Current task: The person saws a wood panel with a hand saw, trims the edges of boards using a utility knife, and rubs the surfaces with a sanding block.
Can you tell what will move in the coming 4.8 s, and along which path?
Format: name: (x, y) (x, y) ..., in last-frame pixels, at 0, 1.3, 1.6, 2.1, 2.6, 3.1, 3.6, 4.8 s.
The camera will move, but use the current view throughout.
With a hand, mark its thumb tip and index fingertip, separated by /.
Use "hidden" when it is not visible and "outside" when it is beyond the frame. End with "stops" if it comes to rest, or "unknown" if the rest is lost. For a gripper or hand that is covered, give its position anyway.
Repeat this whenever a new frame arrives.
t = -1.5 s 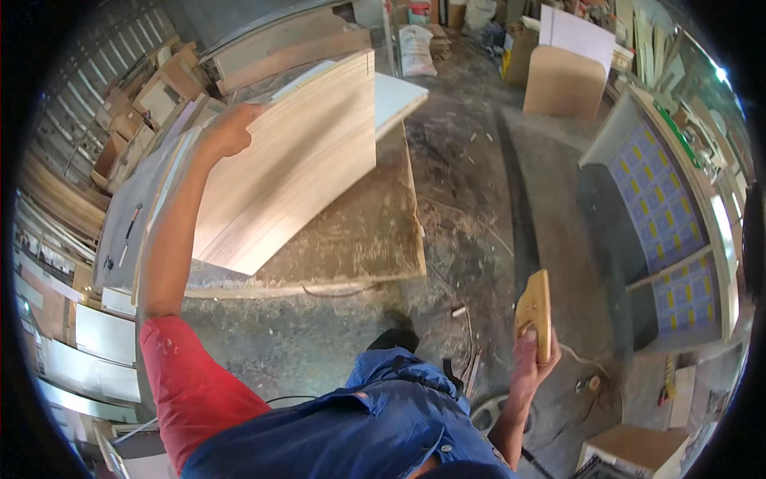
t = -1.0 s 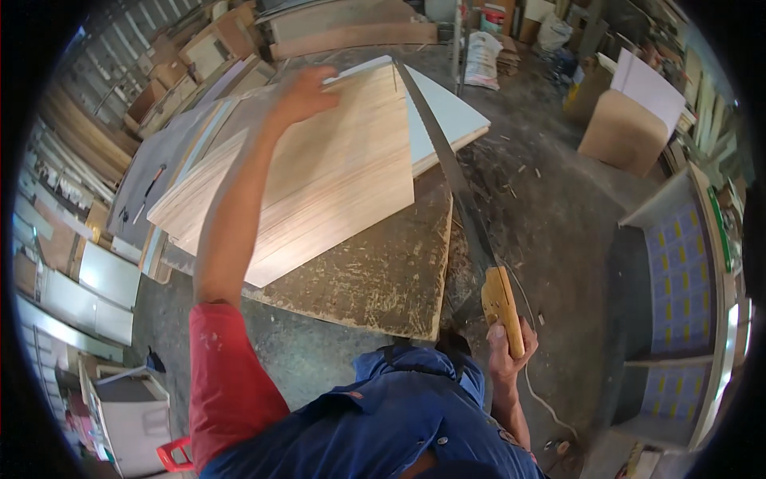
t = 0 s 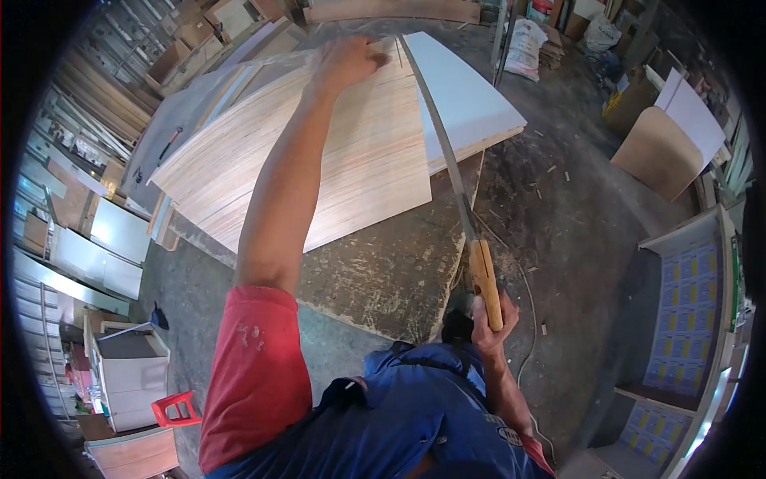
wood panel with one white face: (318, 150) (322, 149) (320, 150) (316, 148) (326, 140) (328, 137) (327, 140) (336, 144)
hand saw with wooden handle: (460, 194) (445, 173) (450, 177) (430, 127) (426, 101) (436, 127) (439, 121) (442, 129)
left hand: (383, 54)/(374, 39) (384, 51)/(361, 37) (379, 52)/(357, 38) (378, 56)/(364, 41) (380, 59)/(367, 39) (384, 59)/(367, 43) (391, 65)/(368, 52) (386, 68)/(368, 52)
right hand: (473, 292)/(482, 302) (469, 266)/(470, 271) (476, 266)/(479, 275) (450, 199)/(454, 206) (434, 147)/(442, 163) (444, 194)/(455, 201) (449, 180)/(456, 189) (449, 191)/(455, 202)

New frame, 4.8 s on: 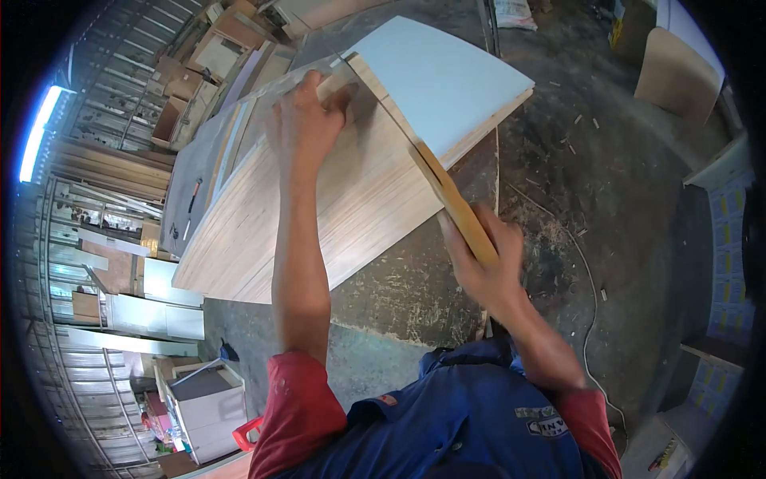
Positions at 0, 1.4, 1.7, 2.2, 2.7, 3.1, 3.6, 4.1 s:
wood panel with one white face: (323, 186) (316, 207) (315, 206) (321, 204) (323, 204) (325, 211) (326, 220) (328, 220)
hand saw with wooden handle: (416, 146) (460, 273) (458, 272) (466, 267) (461, 271) (459, 273) (461, 258) (479, 259)
left hand: (345, 89)/(321, 79) (354, 78)/(320, 56) (357, 77)/(319, 55) (354, 79)/(321, 57) (354, 82)/(319, 56) (355, 83)/(320, 59) (355, 95)/(318, 69) (363, 98)/(329, 67)
right hand: (442, 216)/(453, 225) (537, 325)/(515, 353) (541, 331)/(519, 363) (543, 331)/(520, 362) (541, 329)/(517, 362) (539, 337)/(517, 370) (551, 300)/(533, 338) (553, 300)/(546, 331)

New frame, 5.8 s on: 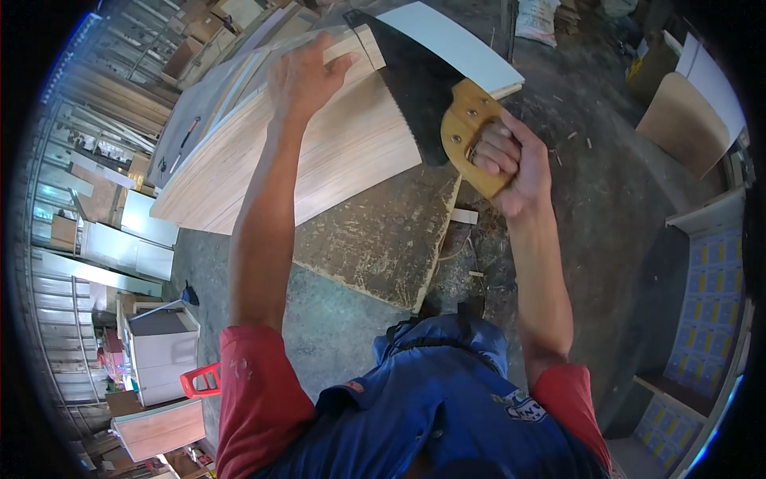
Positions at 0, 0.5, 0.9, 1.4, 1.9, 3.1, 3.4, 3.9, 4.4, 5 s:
hand saw with wooden handle: (433, 102) (432, 104) (429, 93) (428, 106) (429, 100) (445, 164) (417, 159) (415, 191) (404, 164) (399, 185)
right hand: (513, 125)/(519, 149) (502, 124)/(511, 149) (505, 107)/(511, 131) (496, 140)/(502, 167) (509, 135)/(511, 159) (496, 272)/(479, 268) (431, 252)/(441, 255) (430, 279)/(438, 277) (384, 246)/(402, 237) (405, 255)/(417, 247)

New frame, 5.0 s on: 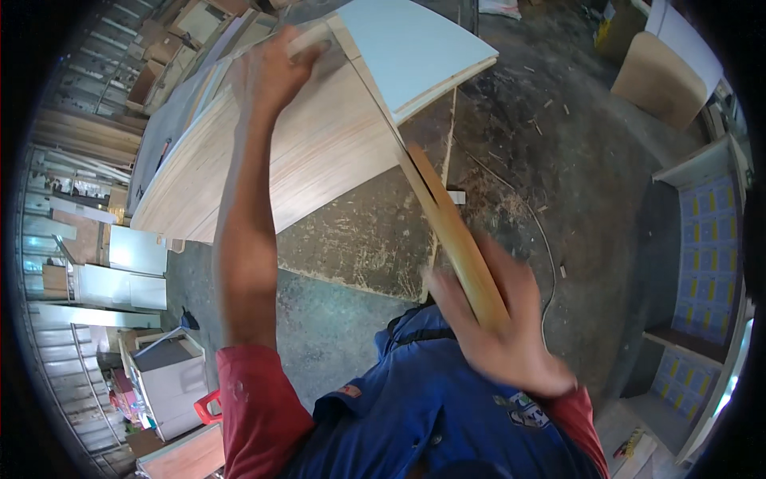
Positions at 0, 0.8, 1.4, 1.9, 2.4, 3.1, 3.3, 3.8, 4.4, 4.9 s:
wood panel with one white face: (281, 138) (283, 142) (290, 135) (284, 146) (282, 147) (278, 145) (289, 143) (307, 149) (308, 155) (302, 150)
hand saw with wooden handle: (409, 165) (478, 116) (456, 168) (441, 142) (404, 119) (401, 123) (409, 101) (399, 126) (403, 123) (412, 154)
left hand: (330, 39)/(304, 30) (337, 39)/(308, 27) (337, 43)/(302, 28) (330, 49)/(306, 39) (337, 35)/(311, 33) (333, 38)/(303, 37) (347, 40)/(316, 34) (327, 63)/(305, 50) (319, 73)/(304, 58) (315, 66)/(301, 52)
right hand: (427, 246)/(437, 235) (494, 209)/(493, 209) (570, 218)/(556, 250) (548, 176)/(540, 209) (450, 219)/(453, 210) (431, 207)/(439, 202) (425, 201)/(434, 186) (413, 233)/(420, 207) (418, 244)/(429, 223) (426, 260)/(440, 244)

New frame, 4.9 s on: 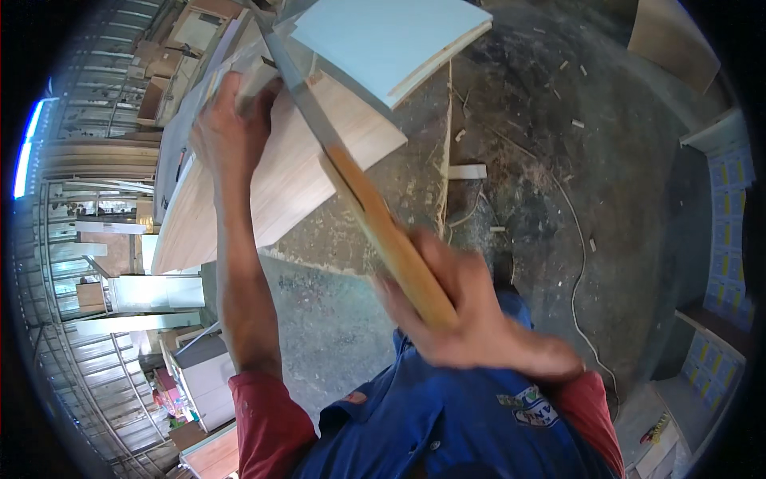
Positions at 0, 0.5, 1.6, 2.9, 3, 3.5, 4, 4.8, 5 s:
wood panel with one white face: (273, 165) (269, 164) (258, 175) (378, 249) (384, 238) (384, 226) stops
hand saw with wooden handle: (341, 165) (355, 173) (549, 128) (611, 161) (604, 175) (341, 287) (246, 298) (358, 369) (341, 437)
left hand: (264, 84)/(247, 75) (271, 80)/(247, 75) (271, 68)/(241, 59) (357, 301)/(360, 291) (369, 285)/(374, 278) (370, 294)/(383, 294) (271, 305)/(271, 287) (310, 326)/(316, 324) (330, 367)/(349, 369)
right hand: (369, 273)/(385, 254) (377, 262)/(385, 251) (629, 220)/(619, 245) (647, 231)/(636, 247) (634, 248)/(622, 266) (386, 351)/(391, 344) (288, 316)/(291, 328) (318, 381)/(330, 372) (335, 433)/(343, 430)

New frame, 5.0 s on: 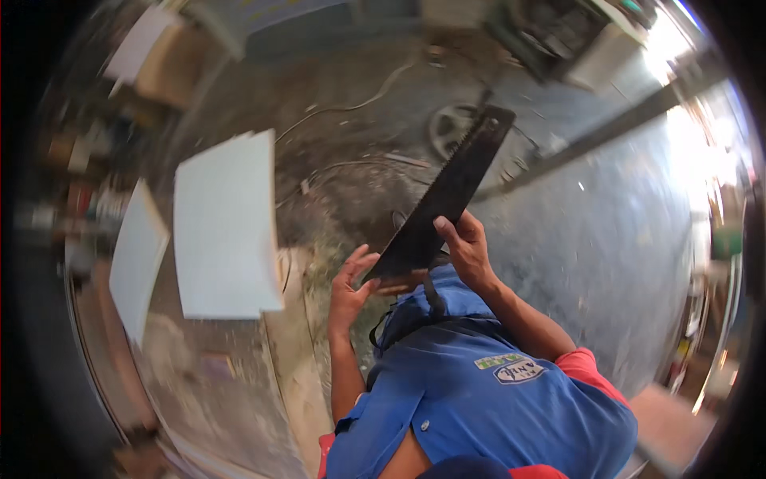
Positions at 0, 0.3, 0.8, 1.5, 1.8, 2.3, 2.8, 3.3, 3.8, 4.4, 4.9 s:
wood panel with one white face: (225, 230) (225, 230) (225, 230) (225, 230) (225, 230) (225, 230) (225, 230) (225, 230) (225, 242) (216, 252) (216, 252)
hand saw with wooden handle: (440, 206) (589, 200) (632, 180) (592, 149) (587, 151) hidden hidden hidden hidden hidden hidden
sanding block: (215, 364) (215, 364) (215, 364) (215, 364) (215, 364) (215, 364) (215, 364) (215, 364) (215, 364) (206, 347) (221, 154)
left hand: (377, 276)/(365, 246) (394, 263)/(386, 241) (430, 269)/(424, 260) (433, 284)/(420, 275) (437, 302)/(426, 294) (432, 308)/(422, 301) (437, 339)/(432, 337) (324, 355)/(319, 357) (267, 382)/(268, 400) (228, 354)/(228, 358) (258, 171)/(238, 168)
right hand: (436, 216)/(428, 208) (586, 209)/(584, 203) (630, 192)/(638, 180) (593, 170)/(605, 145) (587, 167)/(595, 143) (572, 167)/(576, 155) (524, 245)/(522, 244) (377, 152)/(381, 159) (283, 171)/(285, 167) (316, 191)/(327, 193) (243, 168)/(247, 155)

